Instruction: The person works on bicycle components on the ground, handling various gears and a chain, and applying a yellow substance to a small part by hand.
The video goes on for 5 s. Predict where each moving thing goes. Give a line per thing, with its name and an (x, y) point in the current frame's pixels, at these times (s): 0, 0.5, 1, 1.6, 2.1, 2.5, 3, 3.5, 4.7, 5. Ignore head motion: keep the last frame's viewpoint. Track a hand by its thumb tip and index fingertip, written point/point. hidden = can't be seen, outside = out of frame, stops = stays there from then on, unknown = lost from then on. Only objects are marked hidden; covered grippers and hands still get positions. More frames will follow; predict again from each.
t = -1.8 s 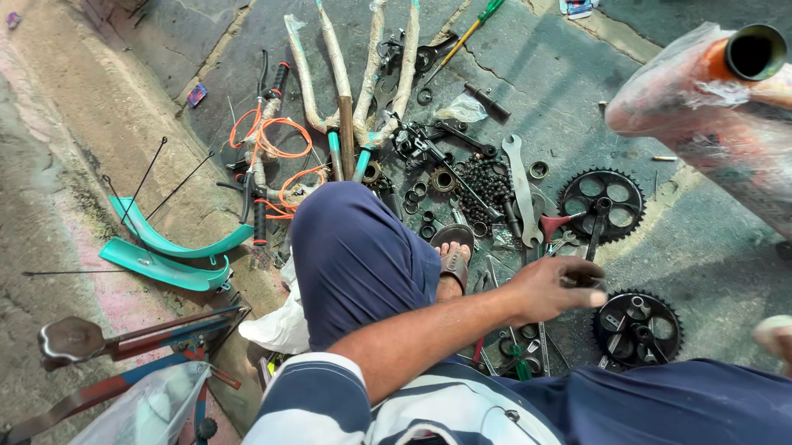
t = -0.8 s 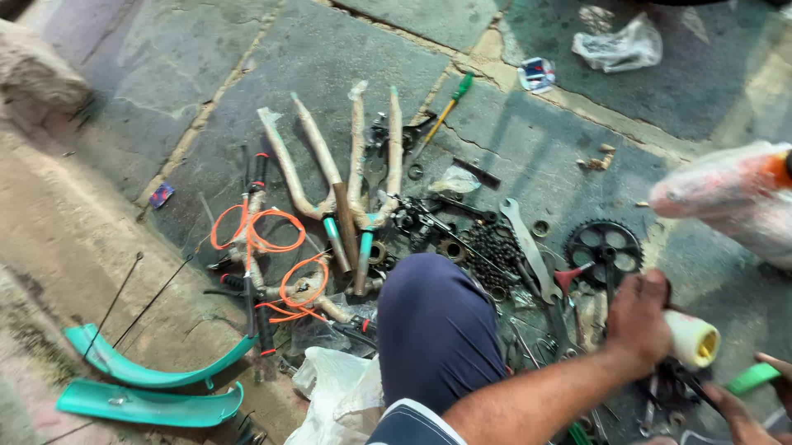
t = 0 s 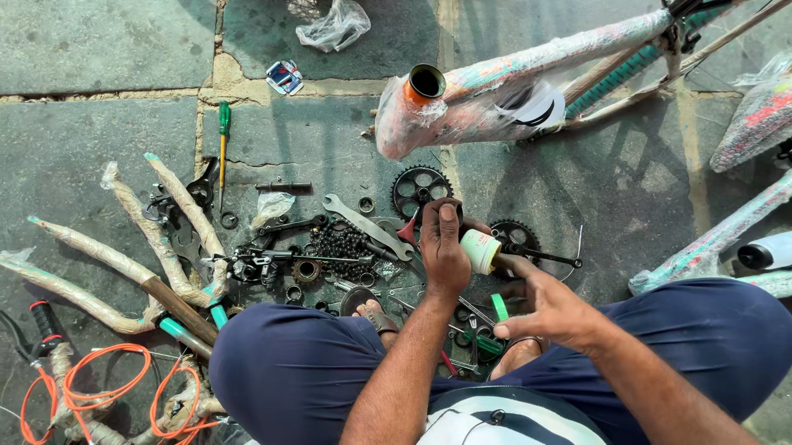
small white grease jar: (479, 251) (488, 251) (490, 217) hidden hidden hidden hidden hidden hidden hidden
green jar lid: (500, 308) (513, 252) (507, 213) (489, 210) stops
dark metal bearing cup: hidden hidden hidden (494, 205) (507, 223) (504, 230) (516, 229) (520, 234) (520, 237) (525, 240)
left hand: (443, 208)/(458, 205) (450, 210)/(466, 211) (451, 207)/(458, 213) (477, 198)/(497, 195) (497, 209)/(513, 212) (492, 213)/(514, 216) (506, 226)/(523, 212) (510, 226)/(524, 212) (515, 233)/(531, 219) (520, 246)/(529, 220)
right hand: (498, 330)/(492, 257) (498, 281)/(540, 213) (488, 226)/(529, 175) (500, 223)/(508, 188) (533, 244)/(517, 222) (520, 283)/(545, 238) (529, 292)/(563, 218) (511, 288)/(551, 250) (533, 277)/(563, 237) (529, 284)/(570, 226)

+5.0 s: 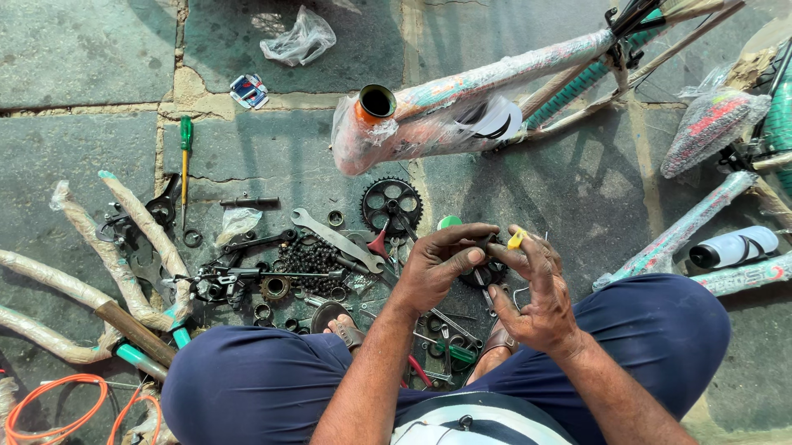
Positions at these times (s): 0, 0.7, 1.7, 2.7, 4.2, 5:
left hand: (481, 254)/(488, 229) (483, 263)/(487, 233) (481, 266)/(485, 232) (475, 267)/(478, 245) (474, 273)/(475, 248) (457, 255)/(467, 231)
right hand: (491, 291)/(526, 233) (495, 285)/(525, 245) (497, 290)/(522, 248) (495, 292)/(523, 240) (498, 292)/(508, 268) (510, 318)/(526, 244)

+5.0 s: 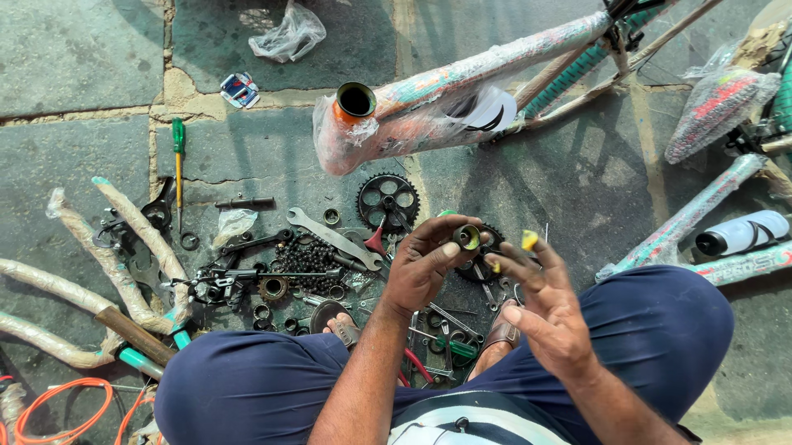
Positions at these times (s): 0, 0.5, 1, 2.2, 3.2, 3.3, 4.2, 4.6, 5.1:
dark metal bearing cup: (467, 237) (436, 248) (424, 217) (420, 228) (420, 228) (420, 228) (420, 228) (420, 228) hidden
dark metal bearing cup: (337, 292) (337, 292) (337, 292) (337, 292) (337, 292) (337, 292) (337, 292) (337, 292) (293, 273)
left hand: (455, 250)/(466, 224) (445, 261)/(435, 236) (426, 229)/(422, 201) (421, 318)/(418, 323) (194, 245)/(184, 231) (182, 246)/(168, 231) (299, 327)/(283, 329) (320, 283)/(308, 286) (334, 266)/(328, 263)
right hand: (511, 314)/(528, 236) (534, 233)/(594, 164) (565, 205)/(617, 147) (517, 241)/(563, 178) unknown

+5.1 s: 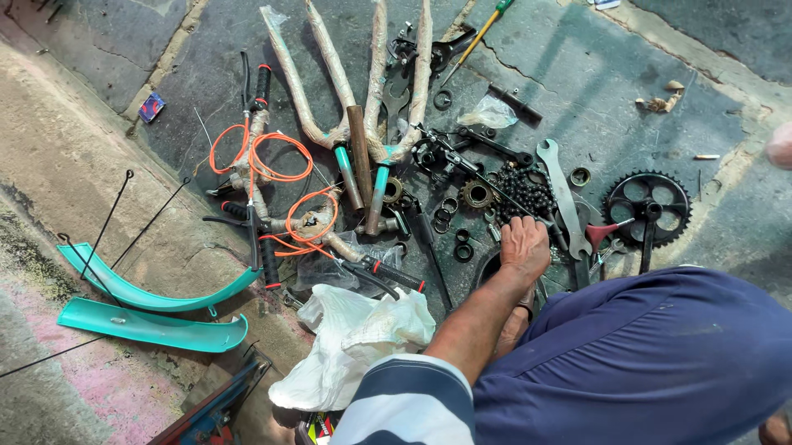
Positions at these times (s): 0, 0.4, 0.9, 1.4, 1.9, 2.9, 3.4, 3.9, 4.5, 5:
dark metal bearing cup: (530, 216) (521, 179) (708, 300) (718, 329) (714, 333) (713, 342) (721, 346) (718, 343) (722, 347) (724, 348)
left hand: (540, 239)/(536, 232) (534, 180)/(542, 179) (699, 337)/(730, 258) (700, 361)/(739, 303) (695, 365)/(739, 304) (693, 366)/(720, 298) (695, 386)/(750, 319) (698, 376)/(742, 317) (702, 385)/(742, 315) (700, 380)/(736, 322)
right hand: (733, 380)/(771, 359) (728, 356)/outside (703, 443)/outside (638, 363)/(784, 356) (662, 371)/outside (665, 404)/outside (675, 407)/outside (671, 391)/outside (682, 385)/(784, 371) (727, 395)/(760, 379)

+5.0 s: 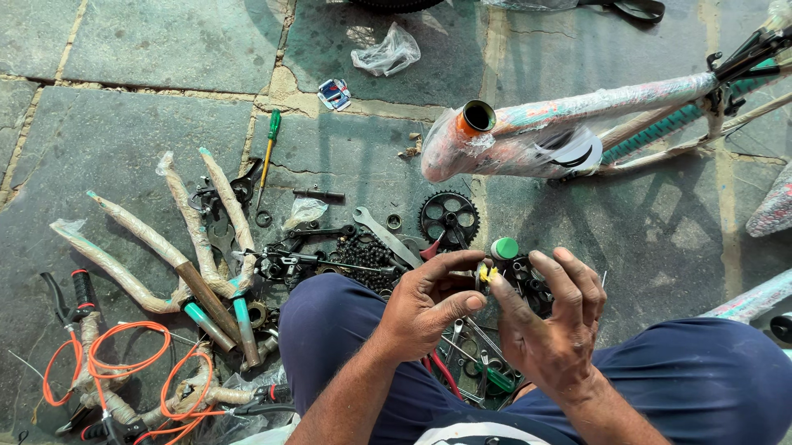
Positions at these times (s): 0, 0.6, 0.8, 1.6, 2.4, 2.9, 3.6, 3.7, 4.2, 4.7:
dark metal bearing cup: (485, 274) (487, 284) (484, 286) (485, 284) (483, 284) (481, 289) stops
left hand: (479, 301)/(482, 257) (480, 303)/(489, 259) (485, 314)/(490, 262) (483, 308)/(488, 266) (482, 309)/(489, 263) (484, 319)/(484, 269) (480, 316)/(484, 269) (479, 314)/(483, 267) (482, 317)/(488, 268) (486, 322)/(487, 266)
right hand: (504, 300)/(496, 280) (492, 314)/(517, 292) (486, 326)/(528, 282) (487, 313)/(501, 294) (486, 324)/(522, 295) (485, 327)/(499, 279) (485, 342)/(530, 284) (489, 331)/(521, 292) (484, 331)/(522, 294) (478, 329)/(513, 293)

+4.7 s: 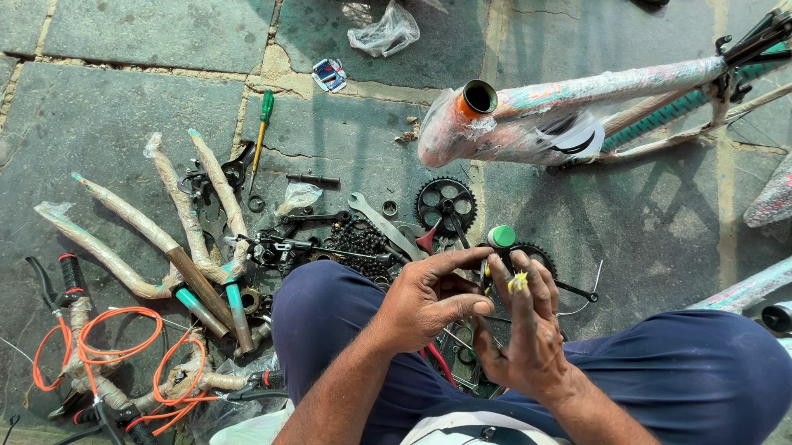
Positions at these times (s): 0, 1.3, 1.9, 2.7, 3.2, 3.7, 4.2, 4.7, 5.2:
dark metal bearing cup: (485, 277) (495, 285) (537, 263) hidden hidden hidden hidden (606, 245) hidden
dark metal bearing cup: hidden hidden hidden hidden hidden (274, 314) (387, 233) (508, 247) (513, 248)
left hand: (487, 308)/(490, 252) (487, 301)/(482, 234) (434, 254)/(422, 221) (274, 307)/(269, 306) (274, 325)/(273, 322) (287, 309)/(273, 300) (374, 250)/(381, 215) (509, 264)/(517, 228) (515, 275)/(519, 228)
right hand: (479, 314)/(516, 279) (484, 319)/(550, 252) (535, 275)/(551, 230) (505, 263)/(534, 229) unknown

